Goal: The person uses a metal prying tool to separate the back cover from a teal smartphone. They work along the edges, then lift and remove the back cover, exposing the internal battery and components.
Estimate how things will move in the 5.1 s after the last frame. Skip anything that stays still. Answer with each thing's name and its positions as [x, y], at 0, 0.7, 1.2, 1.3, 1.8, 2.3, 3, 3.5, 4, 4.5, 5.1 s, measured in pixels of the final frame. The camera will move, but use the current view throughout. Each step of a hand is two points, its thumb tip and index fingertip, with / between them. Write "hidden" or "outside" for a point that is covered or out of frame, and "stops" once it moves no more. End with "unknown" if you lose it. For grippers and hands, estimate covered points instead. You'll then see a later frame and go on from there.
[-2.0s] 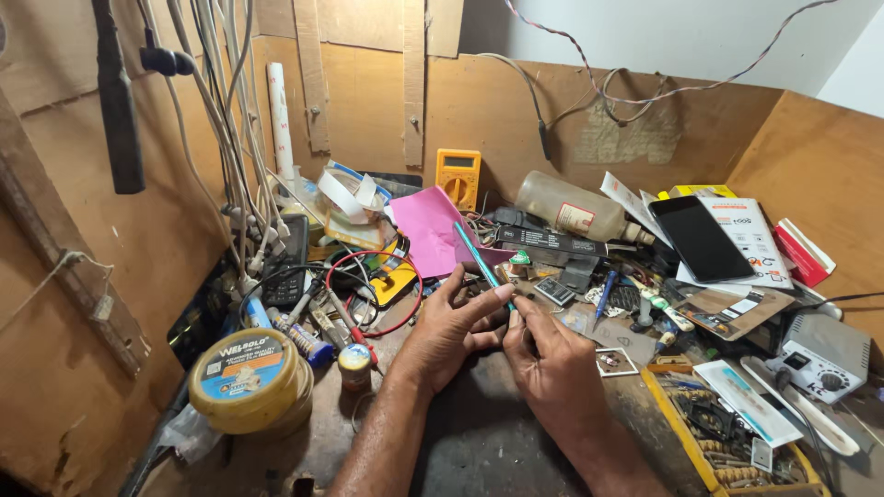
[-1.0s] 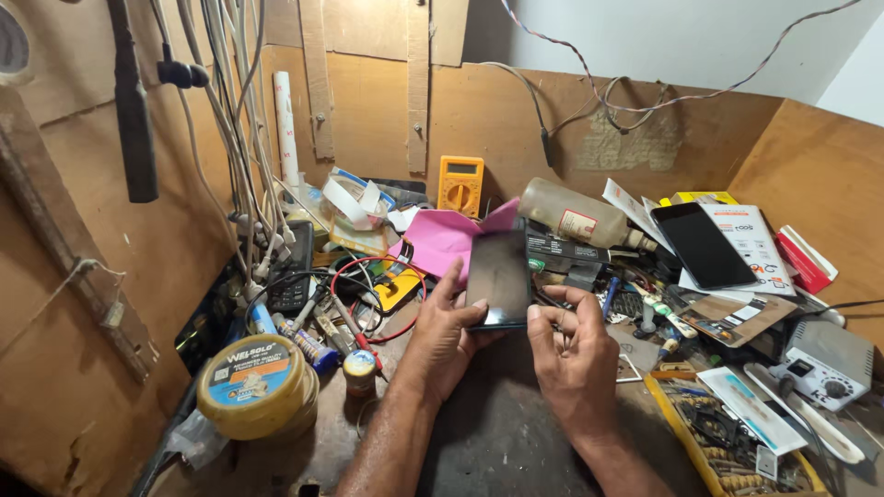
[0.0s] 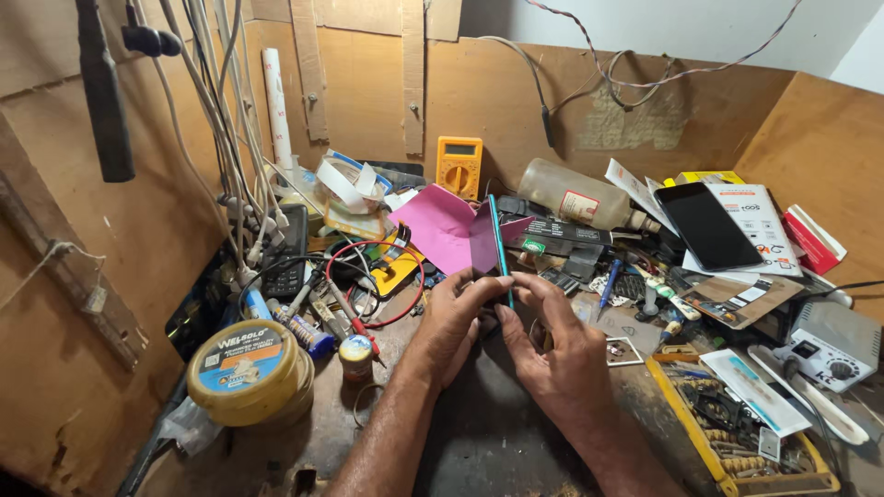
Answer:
teal phone back cover: [499, 248] [458, 270] [466, 268] [468, 272] [488, 261] [490, 258] [495, 259] [493, 258] [487, 263] stops
black smartphone body: [492, 248] [455, 278] [462, 274] [465, 277] [487, 262] [487, 259] [494, 261] [494, 260] [490, 266] stops
left hand: [500, 281]/[505, 276] [506, 288]/[513, 288] [475, 276]/[491, 283] [475, 275]/[492, 285] [497, 271]/[500, 259] [504, 277]/[496, 251] [517, 287]/[506, 255] [512, 288]/[504, 258] [494, 276]/[500, 261] [495, 277]/[505, 262] [489, 271]/[498, 266]
right hand: [502, 315]/[521, 274] [513, 311]/[516, 279] [489, 344]/[507, 286] [515, 337]/[507, 287] [514, 315]/[524, 295] [525, 310]/[523, 284] [513, 312]/[539, 252] [518, 312]/[539, 249] [526, 324]/[527, 292] stops

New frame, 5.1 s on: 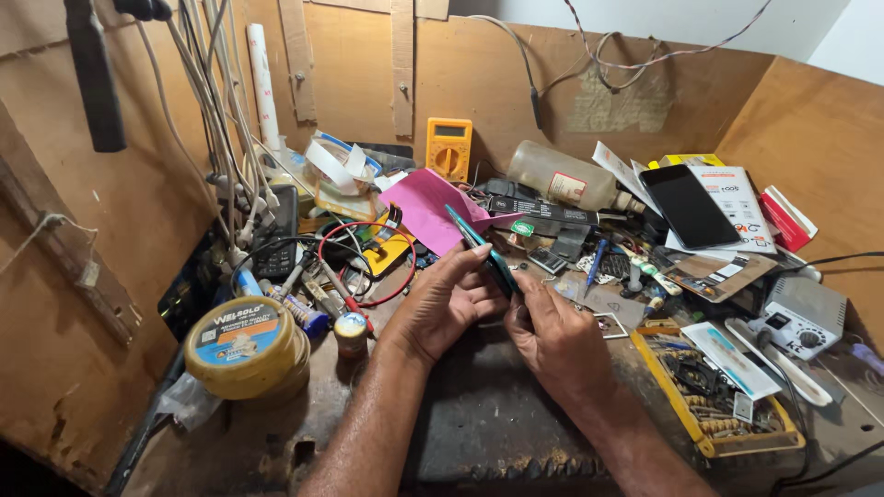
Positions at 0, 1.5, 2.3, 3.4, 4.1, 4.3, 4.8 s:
teal phone back cover: [478, 246] [515, 257] [526, 273] [524, 275] [483, 253] [481, 258] [499, 266]
black smartphone body: [481, 248] [518, 257] [528, 273] [525, 275] [488, 255] [484, 261] [499, 269]
left hand: [480, 250]/[488, 246] [530, 298]/[521, 249] [532, 301]/[505, 245] [529, 296]/[511, 247] [488, 271]/[492, 235] [461, 240]/[488, 243] [476, 262]/[494, 256]
right hand: [514, 301]/[518, 270] [508, 215]/[506, 221] [497, 206]/[503, 195] [491, 199]/[496, 199] [540, 296]/[553, 295] [533, 302]/[537, 310] [539, 312]/[542, 306]

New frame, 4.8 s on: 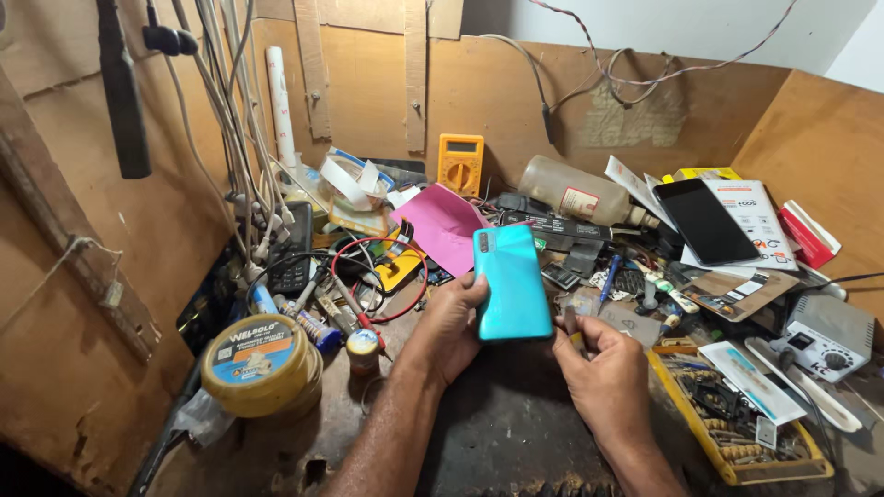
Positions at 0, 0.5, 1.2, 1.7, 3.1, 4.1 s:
teal phone back cover: [511, 282] [500, 278] stops
metal prying tool with yellow band: [572, 329] [576, 333] [572, 333] [566, 329] [564, 335] [521, 258]
left hand: [488, 277]/[506, 271] [481, 281]/[487, 262] [482, 279]/[489, 263] [484, 278]/[492, 265] [524, 281]/[493, 254] [522, 282]/[496, 245]
right hand: [552, 329]/[555, 322] [552, 335]/[541, 321] [547, 336]/[538, 323] [544, 333]/[536, 326] [536, 337]/[538, 311] [523, 261]/[527, 255]

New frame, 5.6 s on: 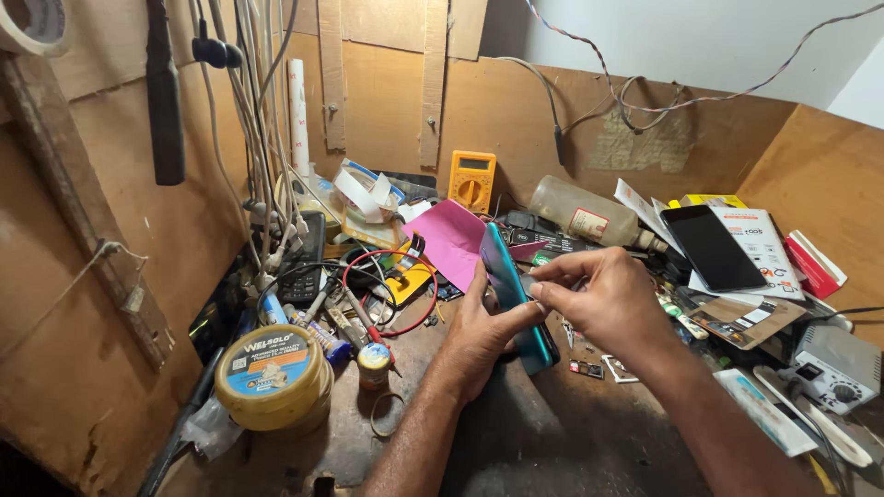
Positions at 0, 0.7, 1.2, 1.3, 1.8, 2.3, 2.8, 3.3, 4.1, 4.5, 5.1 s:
teal phone back cover: [514, 295] [509, 295] [512, 295] [513, 296] [514, 297] [514, 296] [511, 293] [507, 293] [509, 291] [537, 296] [532, 286]
black smartphone body: [524, 295] [519, 295] [521, 295] [522, 296] [522, 297] [522, 296] [519, 296] [514, 294] [519, 291] [535, 300] [510, 318]
metal prying tool with yellow band: [533, 287] [532, 281] [531, 276] [530, 274] [525, 265] [518, 264] [560, 302] [604, 342] [566, 347] [631, 339] [603, 367]
left hand: [539, 306]/[482, 262] [534, 303]/[503, 262] [537, 308]/[479, 260] [537, 308]/[481, 260] [537, 310]/[472, 260] [535, 307]/[474, 255] [530, 302]/[475, 252] [535, 306]/[483, 259] [542, 304]/[519, 282] [470, 260]/[508, 266] [511, 287]/[515, 270]
right hand: [534, 290]/[543, 281] [529, 283]/[531, 268] [533, 277]/[534, 273] [535, 277]/[534, 274] [529, 269]/[528, 257] [517, 263]/[522, 251] [517, 265]/[517, 256] [549, 327]/[542, 338] [544, 335]/[550, 329] [597, 322]/[590, 329] [583, 344]/[591, 355]

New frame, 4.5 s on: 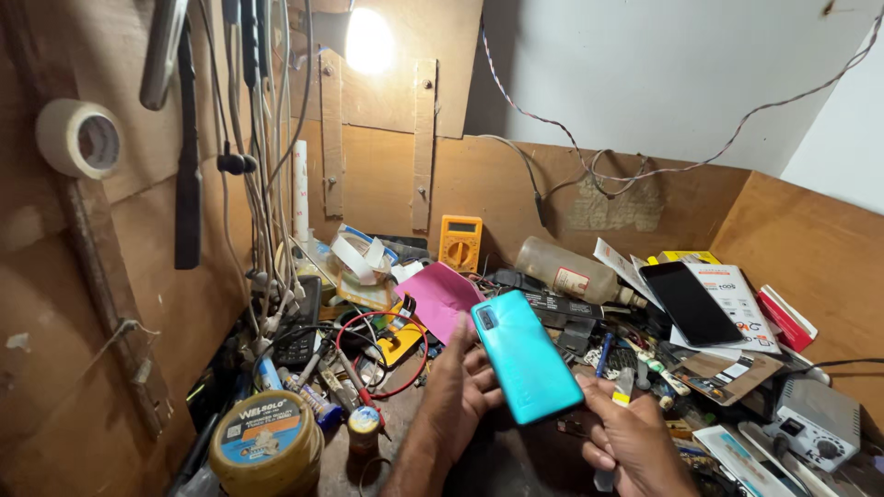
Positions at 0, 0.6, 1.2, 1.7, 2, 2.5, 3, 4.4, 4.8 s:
teal phone back cover: [526, 356] [521, 346] [524, 354] [522, 364] [515, 372] [504, 385] [483, 399] [504, 391] [505, 393]
black smartphone body: [524, 360] [499, 380] [494, 390] [490, 394] [487, 397] [504, 392] [488, 406] hidden hidden
metal prying tool with yellow band: [620, 399] [596, 428] [602, 431] [611, 413] [608, 417] [593, 423] [631, 441] [614, 436] [613, 436]
left hand: [460, 322]/[497, 326] [499, 348]/[503, 332] [503, 357]/[506, 342] [437, 319]/[512, 326] [443, 321]/[514, 332] [485, 350]/[499, 351] [490, 367]/[492, 370] [518, 429]/[482, 354] [516, 429]/[484, 371]
right hand: [586, 381]/[581, 389] [575, 404]/[583, 415] [587, 384]/[575, 399] [570, 397]/[571, 401] [565, 402]/[563, 403] [551, 404]/[549, 418] [605, 408]/[589, 407] [579, 407]/[571, 409] [578, 407]/[568, 409]

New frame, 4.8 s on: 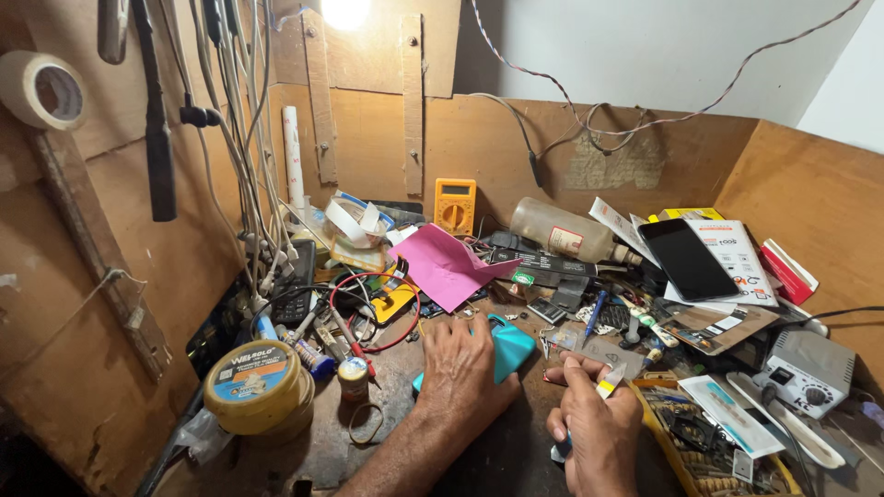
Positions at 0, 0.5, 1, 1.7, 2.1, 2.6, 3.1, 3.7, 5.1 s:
teal phone back cover: [500, 349] [480, 339] [470, 327] [445, 327] [445, 327] [450, 314] [452, 314] [452, 315] [442, 318]
left hand: [510, 383]/[479, 329] [498, 348]/[455, 345] [486, 326]/[450, 322] [443, 302]/[435, 297] [432, 313]/[436, 296] [436, 310]/[425, 281] [441, 328]/[422, 286] [447, 328]/[424, 288] [454, 344]/[462, 313]
right hand: [571, 361]/[562, 364] [570, 359]/[558, 366] [569, 360]/[560, 368] [569, 360]/[560, 367] [572, 362]/[563, 363] [571, 359]/[561, 367] [570, 359]/[560, 367] [578, 360]/[561, 357] [619, 330]/[625, 319]

